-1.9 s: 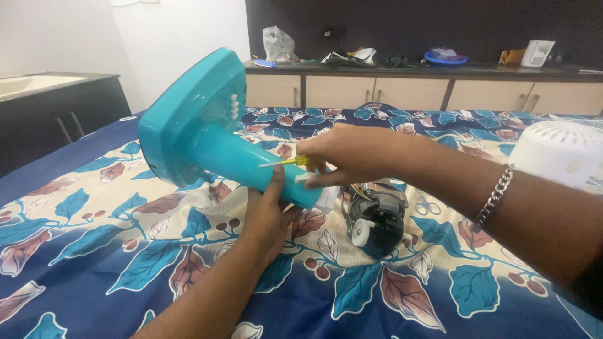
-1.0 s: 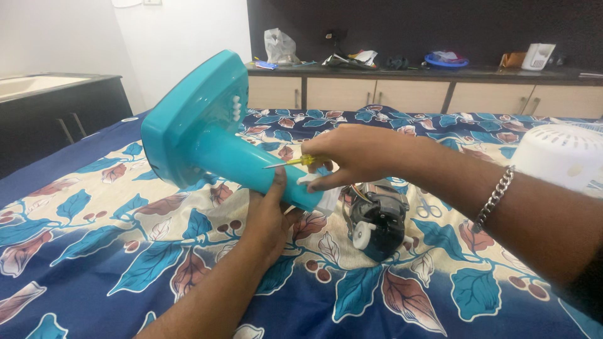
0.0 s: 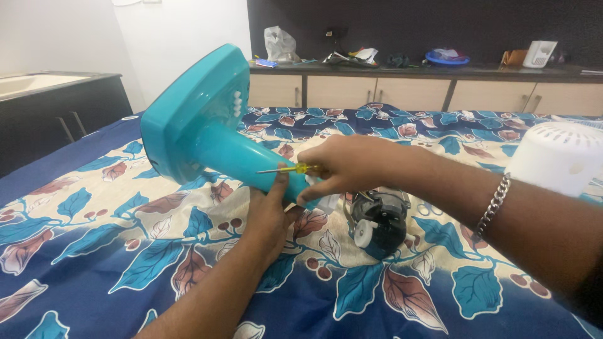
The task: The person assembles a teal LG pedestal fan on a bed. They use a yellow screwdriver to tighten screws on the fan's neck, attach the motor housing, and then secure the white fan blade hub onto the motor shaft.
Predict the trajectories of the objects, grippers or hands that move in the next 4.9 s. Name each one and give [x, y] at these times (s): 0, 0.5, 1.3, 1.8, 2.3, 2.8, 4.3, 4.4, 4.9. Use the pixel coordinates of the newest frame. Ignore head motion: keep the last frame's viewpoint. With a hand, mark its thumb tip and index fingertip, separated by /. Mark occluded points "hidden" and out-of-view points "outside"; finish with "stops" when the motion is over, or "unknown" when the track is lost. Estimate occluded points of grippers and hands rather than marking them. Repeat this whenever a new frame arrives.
yellow screwdriver: [301, 169] [297, 160] [304, 180] [308, 177] [316, 144] [324, 160] [299, 172] [304, 179] [318, 158]
right hand: [311, 199]/[320, 180] [302, 179]/[313, 169] [324, 204]/[294, 179] [333, 193]/[320, 177] [311, 183]/[314, 156] [328, 195]/[312, 163] [320, 199]/[298, 172] [323, 198]/[302, 181] [309, 185]/[321, 179]

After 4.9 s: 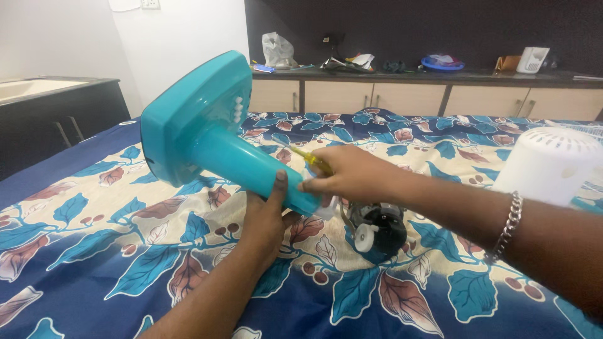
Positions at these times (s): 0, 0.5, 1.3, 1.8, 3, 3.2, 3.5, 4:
yellow screwdriver: [315, 162] [305, 172] [311, 153] [314, 136] hidden hidden hidden hidden
right hand: [305, 189]/[318, 183] [307, 191]/[324, 181] [292, 173]/[315, 185] [317, 138]/[340, 169] [302, 171]/[293, 162] [311, 190]/[308, 172] [297, 176]/[332, 196] [299, 179]/[323, 174]

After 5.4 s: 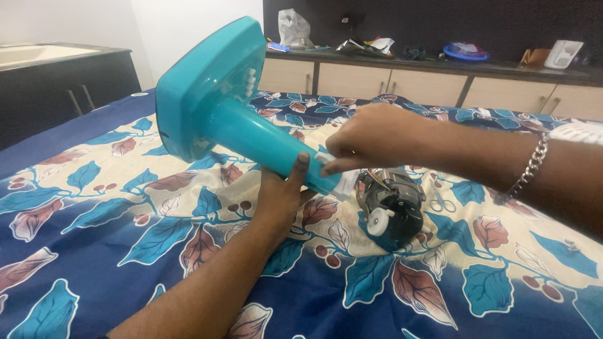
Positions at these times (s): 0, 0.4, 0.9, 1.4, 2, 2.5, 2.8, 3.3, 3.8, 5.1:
teal fan stand with base: [230, 116] [228, 116] [228, 115] [229, 116] [228, 113] [229, 106] [228, 104] stops
right hand: [326, 173]/[347, 159] [326, 164]/[332, 145] [321, 163]/[323, 152] [320, 167]/[341, 183] [324, 161]/[334, 155] [330, 163]/[340, 152] [331, 170]/[340, 149] [346, 200]/[362, 168] [333, 190]/[357, 194] [356, 167]/[369, 196]

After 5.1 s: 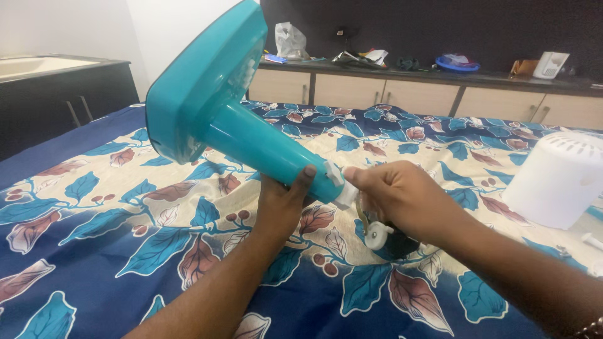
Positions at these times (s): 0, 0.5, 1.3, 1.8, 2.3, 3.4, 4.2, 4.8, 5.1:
teal fan stand with base: [226, 114] [225, 115] [226, 116] [227, 116] [226, 116] [227, 116] [229, 125] stops
right hand: [352, 177]/[366, 206] [345, 190]/[352, 209] [351, 182]/[371, 228] [343, 187]/[368, 212] [352, 173]/[369, 206] [335, 188]/[329, 160] [445, 203]/[448, 196] [417, 232]/[415, 227] [417, 228]/[419, 219]

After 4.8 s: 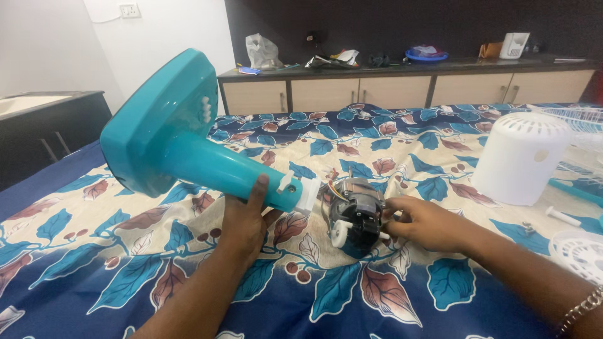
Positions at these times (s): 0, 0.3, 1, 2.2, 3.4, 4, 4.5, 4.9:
yellow screwdriver: hidden hidden [353, 156] [315, 165] [307, 167] [294, 162] stops
right hand: [384, 226]/[383, 220] [384, 221]/[386, 213] [366, 154]/[364, 152] [305, 178]/[306, 156] [310, 164]/[300, 125] [298, 159]/[285, 124] [302, 158]/[289, 132] [302, 162]/[289, 139]

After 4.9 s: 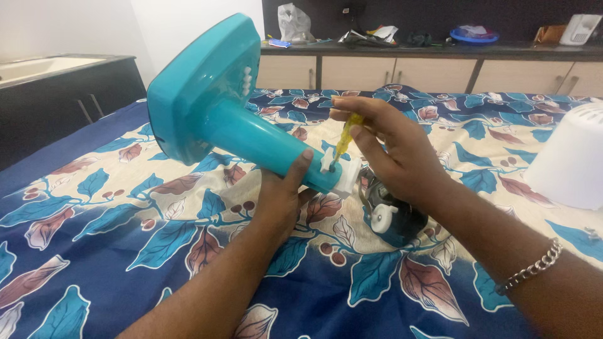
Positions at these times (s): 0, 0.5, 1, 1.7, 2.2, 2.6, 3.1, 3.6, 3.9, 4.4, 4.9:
teal fan stand with base: [224, 120] [223, 118] [223, 118] [222, 117] [224, 113] [220, 115] [220, 112] [217, 111] [216, 113] [211, 110] [206, 113]
yellow screwdriver: [347, 137] [347, 138] [350, 140] [356, 133] [361, 129] [352, 145] [337, 161] [347, 159] [344, 161] [341, 168] [348, 163]
right hand: [354, 138]/[343, 110] [346, 137]/[338, 102] [359, 131]/[347, 83] [364, 137]/[351, 96] [356, 141]/[357, 119] [358, 159]/[369, 142] [363, 157]/[374, 152] [350, 162]/[372, 160] [357, 163]/[377, 159] [348, 172]/[381, 170] [354, 165]/[381, 171]

